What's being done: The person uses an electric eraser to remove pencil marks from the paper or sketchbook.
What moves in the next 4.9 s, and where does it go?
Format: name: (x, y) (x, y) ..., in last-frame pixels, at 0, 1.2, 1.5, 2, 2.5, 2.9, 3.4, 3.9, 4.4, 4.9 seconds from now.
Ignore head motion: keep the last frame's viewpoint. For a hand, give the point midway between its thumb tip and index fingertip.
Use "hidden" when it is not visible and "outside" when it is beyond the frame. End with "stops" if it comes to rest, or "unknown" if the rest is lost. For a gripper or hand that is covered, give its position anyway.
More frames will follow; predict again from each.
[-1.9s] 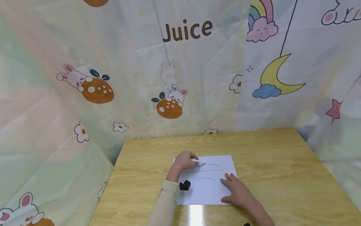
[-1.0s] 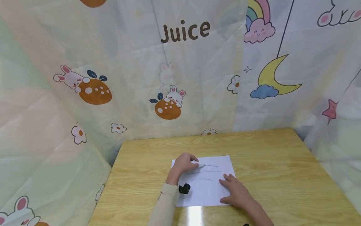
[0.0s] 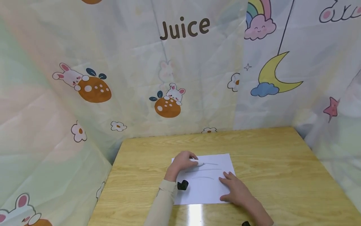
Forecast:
white electric eraser: (196, 161) (202, 161) (198, 160) (197, 161) (199, 162) (201, 161) (202, 162) (202, 161) (203, 160) (205, 159)

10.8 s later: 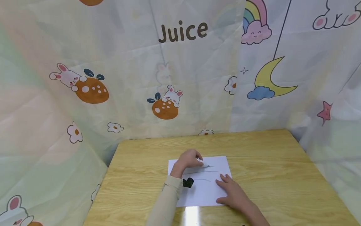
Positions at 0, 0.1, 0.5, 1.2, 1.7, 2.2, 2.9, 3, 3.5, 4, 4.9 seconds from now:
white electric eraser: (202, 163) (203, 163) (203, 163) (206, 163) (206, 163) (207, 163) (206, 162) (209, 163) (208, 163) (208, 163) (184, 166)
left hand: (205, 164) (205, 164) (205, 164) (207, 165) (207, 165) (208, 165) (209, 164) (210, 165) (209, 165) (209, 165) (186, 168)

